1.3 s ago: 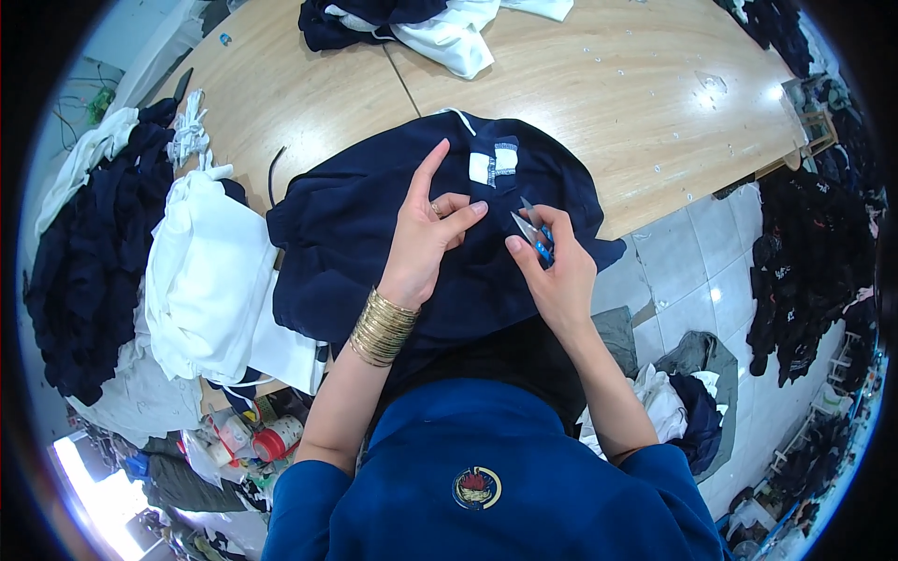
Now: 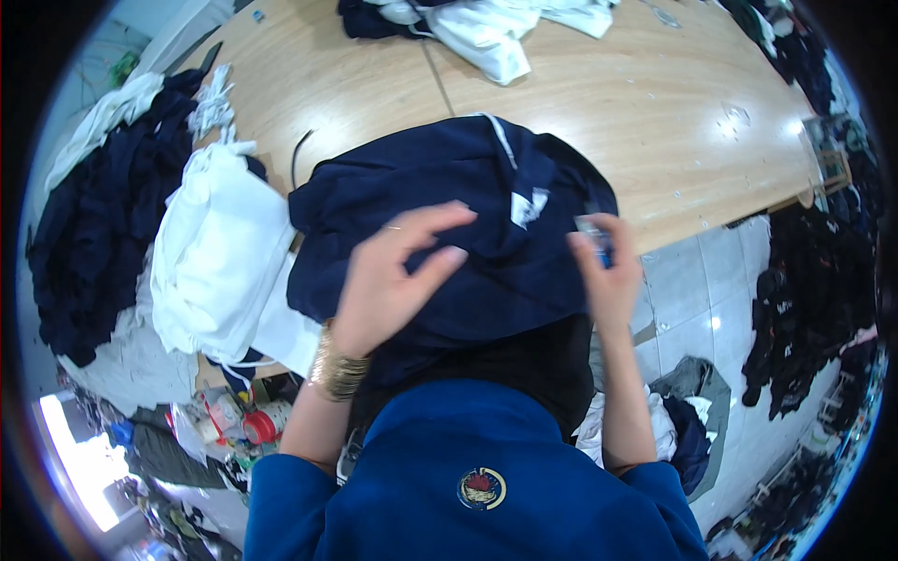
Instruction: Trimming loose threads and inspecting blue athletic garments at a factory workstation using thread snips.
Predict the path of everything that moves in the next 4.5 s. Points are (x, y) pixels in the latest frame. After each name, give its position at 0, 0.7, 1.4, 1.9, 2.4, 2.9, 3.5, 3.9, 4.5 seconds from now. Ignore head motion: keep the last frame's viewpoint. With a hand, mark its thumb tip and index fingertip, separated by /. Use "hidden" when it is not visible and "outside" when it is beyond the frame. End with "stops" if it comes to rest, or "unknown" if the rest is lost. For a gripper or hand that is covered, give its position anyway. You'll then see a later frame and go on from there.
navy athletic pants: (456, 236) (456, 236) (466, 258) (496, 288) (509, 281) (443, 251) (437, 282) (435, 275) (438, 291)
blue-handled thread snips: (595, 238) (559, 247) (531, 258) (713, 236) (759, 209) hidden (652, 233) (620, 231) (528, 285)
left hand: (445, 250)/(448, 201) (337, 278)/(359, 265) (363, 226)/(371, 195) (360, 249)/(386, 243) (379, 255)/(393, 224) unknown
right hand: (577, 235)/(594, 224) (519, 226)/(518, 192) (503, 266)/(513, 251) (680, 228)/(682, 224) (725, 200)/(718, 185) unknown

